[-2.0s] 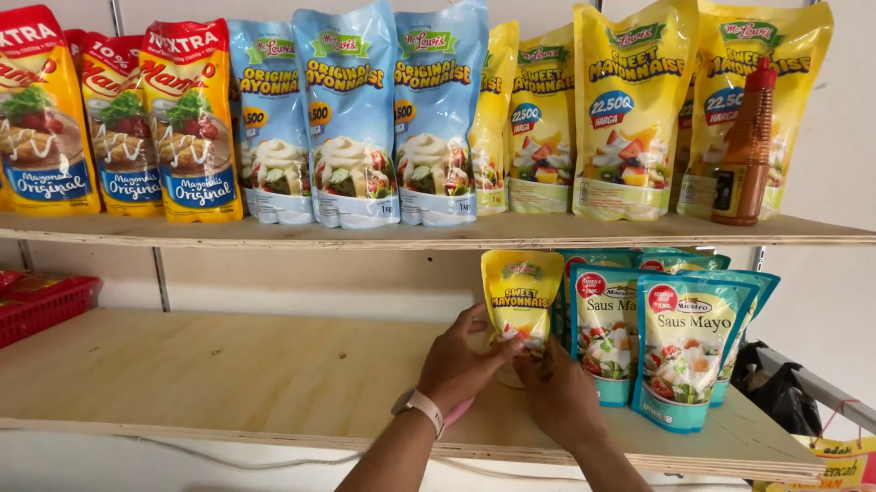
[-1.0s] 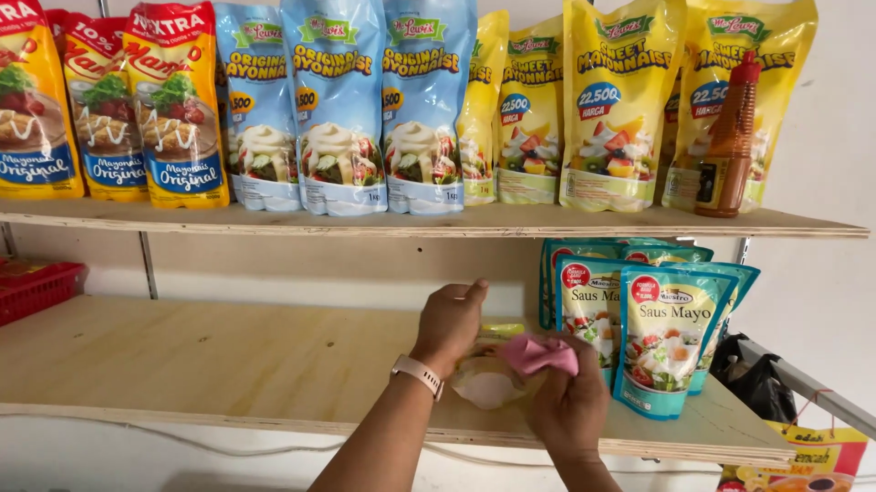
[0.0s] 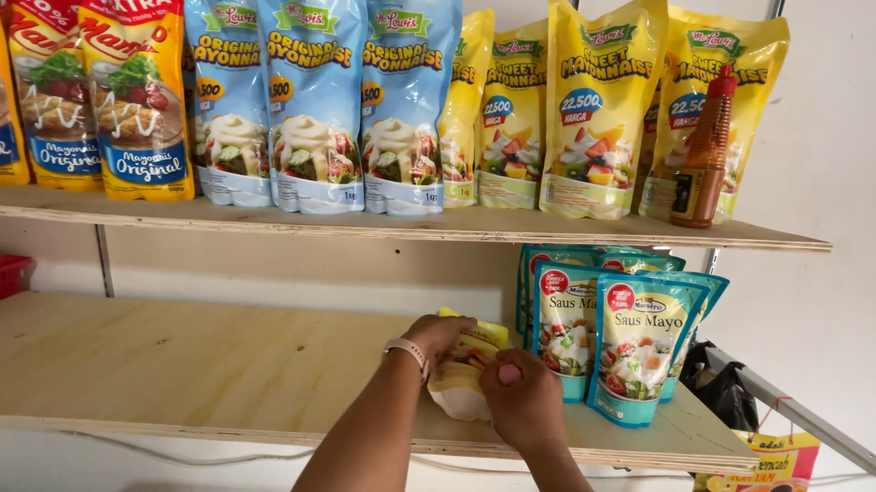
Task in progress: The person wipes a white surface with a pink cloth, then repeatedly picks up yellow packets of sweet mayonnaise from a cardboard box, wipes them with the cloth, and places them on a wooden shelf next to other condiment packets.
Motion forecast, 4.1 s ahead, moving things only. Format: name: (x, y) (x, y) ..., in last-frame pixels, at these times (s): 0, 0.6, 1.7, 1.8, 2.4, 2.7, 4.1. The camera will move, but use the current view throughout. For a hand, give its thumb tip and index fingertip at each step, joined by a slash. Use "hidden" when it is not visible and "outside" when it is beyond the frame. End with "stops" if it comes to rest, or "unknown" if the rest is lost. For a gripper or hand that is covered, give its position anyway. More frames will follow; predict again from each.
yellow sweet mayonnaise pouch: (465, 366) (451, 301) (464, 293) (471, 293) (491, 277) stops
pink cloth: (508, 373) hidden (493, 382) (490, 382) stops
left hand: (476, 320)/(472, 333) (425, 240)/(432, 240) (463, 238)/(457, 230) (466, 238)/(457, 228) (500, 284)/(495, 269) (494, 319)/(488, 299) (510, 310)/(500, 280)
right hand: (490, 364)/(496, 365) (511, 363)/(512, 340) (488, 373)/(491, 360) (481, 377)/(486, 363) (475, 366)/(480, 359) stops

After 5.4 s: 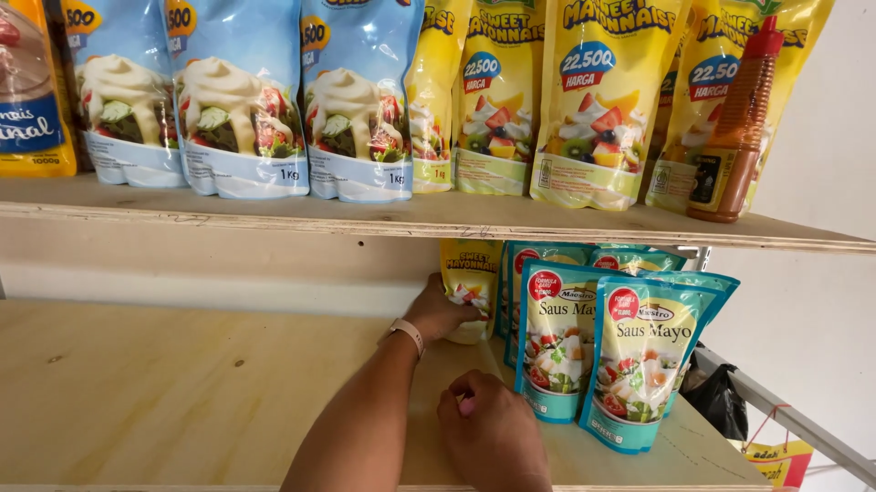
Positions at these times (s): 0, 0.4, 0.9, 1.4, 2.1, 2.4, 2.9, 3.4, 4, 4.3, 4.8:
yellow sweet mayonnaise pouch: (471, 283) (472, 283) (458, 282) (464, 285) (468, 280) (468, 280) (469, 281) (469, 281) (429, 293) (429, 293) hidden
pink cloth: (467, 405) (469, 404) (467, 403) (467, 405) (468, 402) (465, 400) (466, 401) (467, 396) outside outside outside
left hand: (480, 314)/(462, 282) (481, 326)/(459, 297) (469, 308)/(465, 287) (474, 308)/(470, 283) (469, 307)/(452, 291) (472, 304)/(454, 288) (476, 303)/(458, 287) (480, 311)/(452, 296) outside outside outside
right hand: (448, 393)/(455, 392) (450, 393)/(456, 390) (447, 394)/(454, 391) (448, 392)/(454, 391) (450, 392)/(456, 386) (446, 389)/(454, 386) (446, 390)/(454, 385) (451, 386)/(461, 378) (425, 404)/(431, 403) outside outside

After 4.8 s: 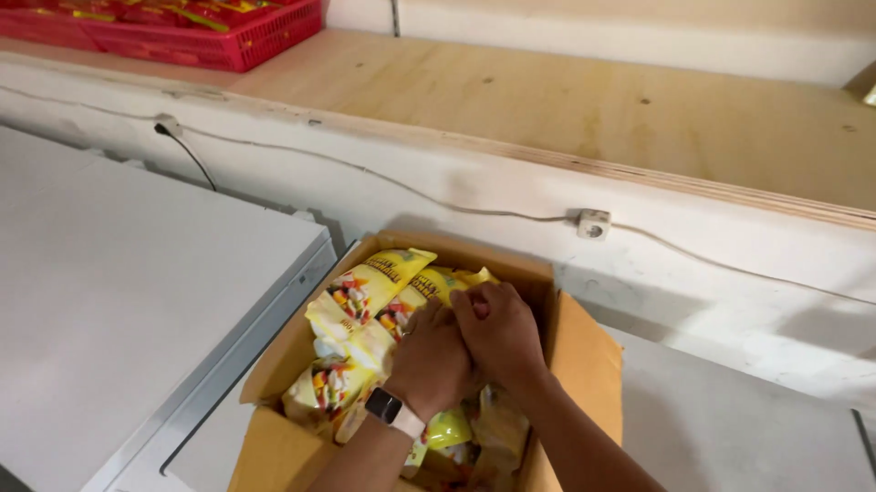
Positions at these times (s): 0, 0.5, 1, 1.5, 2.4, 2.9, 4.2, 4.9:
pink cloth: (479, 307) (461, 322) (508, 288) (504, 303) (420, 351) (441, 365) (443, 319) (453, 323)
yellow sweet mayonnaise pouch: (418, 301) (411, 317) (460, 319) (441, 325) (448, 312) (440, 322) (422, 352) (426, 348)
left hand: (472, 354)/(465, 320) (401, 344)/(370, 361) (460, 277)/(446, 282) (395, 316)/(389, 347) (419, 358)/(419, 375) (411, 351)/(406, 381) (382, 343)/(381, 380) (390, 349)/(378, 396)
right hand: (460, 300)/(472, 299) (453, 326)/(453, 288) (505, 279)/(510, 268) (490, 289)/(521, 262) (433, 354)/(426, 335) (467, 354)/(466, 344) (469, 310)/(465, 292) (442, 341)/(445, 326)

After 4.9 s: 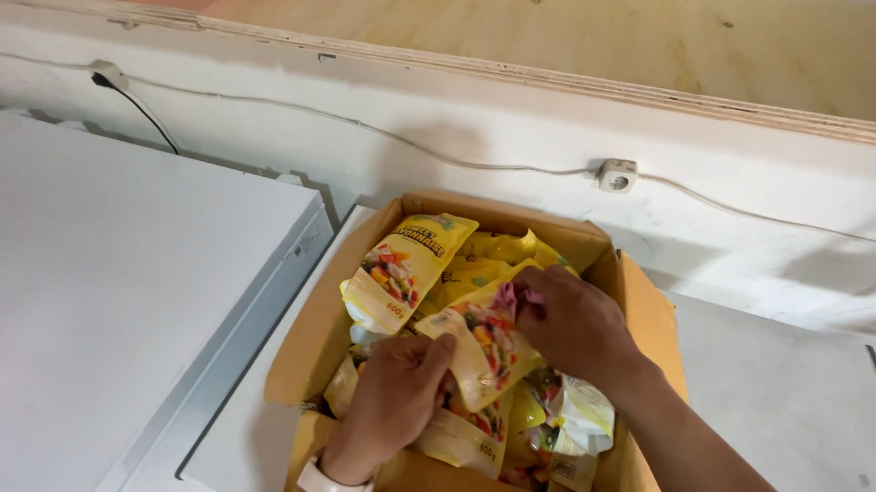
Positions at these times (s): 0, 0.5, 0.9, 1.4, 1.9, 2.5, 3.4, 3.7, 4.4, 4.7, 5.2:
pink cloth: (515, 298) (522, 292) (455, 315) (452, 312) (521, 239) (471, 295) (490, 286) (509, 241) (449, 279) (420, 298) (553, 258)
yellow sweet mayonnaise pouch: (490, 331) (488, 341) (480, 357) (467, 345) (488, 321) (472, 322) (452, 333) (460, 326) (459, 318) (456, 331) (479, 312)
left hand: (448, 336)/(439, 391) (430, 323)/(437, 359) (434, 331)/(432, 375) (415, 316)/(427, 356) (408, 315)/(417, 357) (405, 320)/(420, 339) (381, 321)/(399, 335) (372, 316)/(393, 330) (380, 307)/(400, 320) (399, 316)/(416, 336) (463, 389)/(427, 359)
right hand: (506, 320)/(503, 303) (507, 300)/(521, 287) (448, 308)/(452, 300) (450, 309)/(430, 289) (523, 244)/(531, 214) (495, 316)/(462, 301) (507, 305)/(498, 276) (526, 287)/(500, 258) (529, 283)/(492, 261) (465, 325)/(412, 302) (575, 280)/(548, 245)

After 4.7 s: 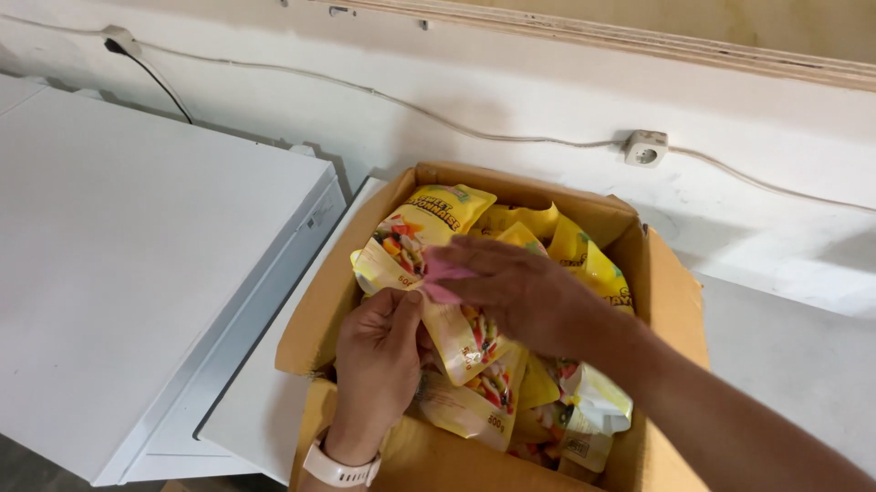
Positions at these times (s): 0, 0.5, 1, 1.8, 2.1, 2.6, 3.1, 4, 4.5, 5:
pink cloth: (441, 275) (580, 242) (606, 229) (471, 268) (489, 219) (539, 232) (513, 281) (438, 300) (462, 266) (414, 308)
yellow sweet mayonnaise pouch: (476, 312) (502, 293) (538, 270) (462, 288) (461, 285) (449, 283) (459, 271) (448, 260) (442, 265) (461, 251)
left hand: (418, 292)/(434, 314) (481, 371)/(445, 338) (513, 308)/(503, 297) (408, 281)/(415, 318) (416, 280)/(417, 308) (384, 278)/(400, 280) (412, 286)/(411, 279) (388, 275)/(397, 264) (394, 274)/(409, 264) (384, 273)/(410, 266)
right hand: (485, 305)/(433, 278) (602, 267)/(576, 229) (617, 255)/(598, 215) (509, 315)/(461, 274) (505, 247)/(470, 219) (550, 271)/(526, 246) (539, 316)/(506, 300) (478, 327)/(445, 313) (479, 289)/(460, 285) (434, 346)/(422, 332)

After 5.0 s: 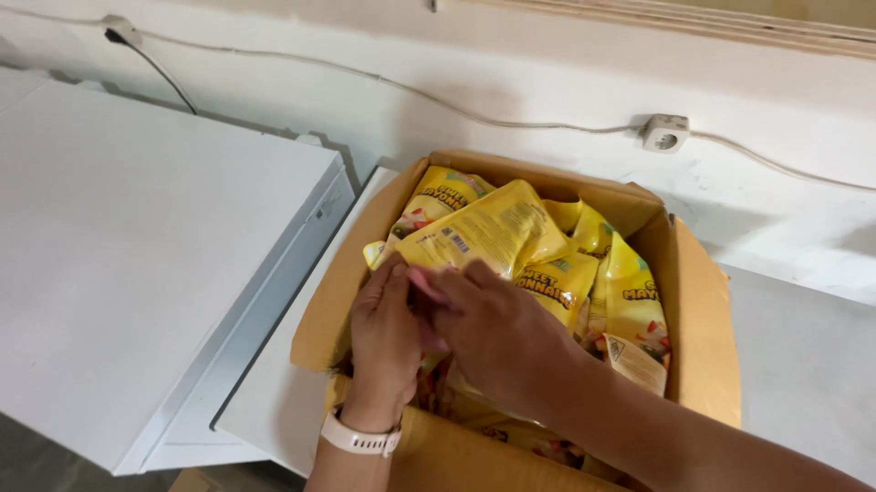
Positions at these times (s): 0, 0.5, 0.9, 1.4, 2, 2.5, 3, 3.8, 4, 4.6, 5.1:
pink cloth: (427, 301) (526, 213) (520, 230) (508, 208) (520, 225) (608, 279) hidden hidden hidden hidden hidden
yellow sweet mayonnaise pouch: (472, 239) (465, 255) (442, 258) (431, 265) (429, 278) (501, 229) outside outside outside hidden outside
left hand: (393, 266)/(420, 257) (420, 267)/(426, 262) (384, 267)/(390, 255) (356, 279)/(368, 262) (345, 274)/(361, 261) (461, 219)/(464, 202) outside outside outside outside unknown
right hand: (450, 339)/(437, 325) (535, 224)/(513, 202) (515, 249)/(504, 215) (513, 225)/(515, 218) (534, 223)/(532, 220) (609, 198)/(567, 248) outside/(805, 183) unknown

